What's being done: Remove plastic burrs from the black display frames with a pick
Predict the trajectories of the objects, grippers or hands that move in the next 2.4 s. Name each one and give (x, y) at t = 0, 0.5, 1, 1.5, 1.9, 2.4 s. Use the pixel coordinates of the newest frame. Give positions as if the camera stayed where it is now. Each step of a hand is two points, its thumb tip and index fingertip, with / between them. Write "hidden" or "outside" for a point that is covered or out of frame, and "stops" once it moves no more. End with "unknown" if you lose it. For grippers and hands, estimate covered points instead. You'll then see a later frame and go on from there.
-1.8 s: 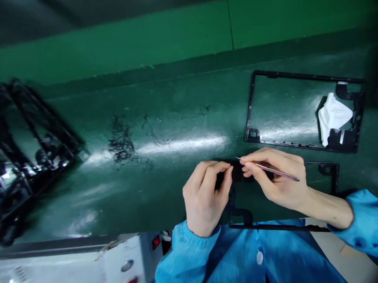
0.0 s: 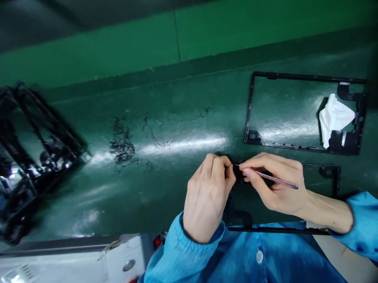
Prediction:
metal pick with pink handle: (268, 177) (270, 174) (284, 176) (260, 179) stops
left hand: (226, 166)/(230, 170) (216, 165)/(220, 169) (220, 168)/(223, 173) (229, 175)/(227, 174) stops
right hand: (248, 169)/(240, 171) (248, 166)/(242, 168) (262, 167)/(252, 169) (243, 173)/(233, 174) stops

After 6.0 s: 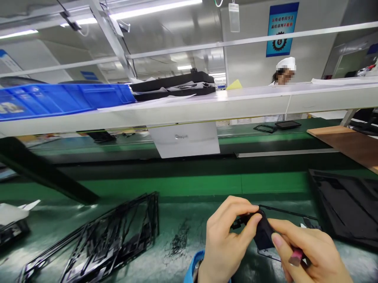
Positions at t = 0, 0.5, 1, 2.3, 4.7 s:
black plastic display frame: (260, 236) (258, 236) (258, 236) (261, 226) (261, 216)
metal pick with pink handle: (296, 256) hidden hidden (294, 244) (290, 235)
left hand: (255, 214)/(258, 213) (249, 211)/(253, 218) (244, 214)/(244, 223) (241, 216)/(252, 205) (237, 203)/(243, 203)

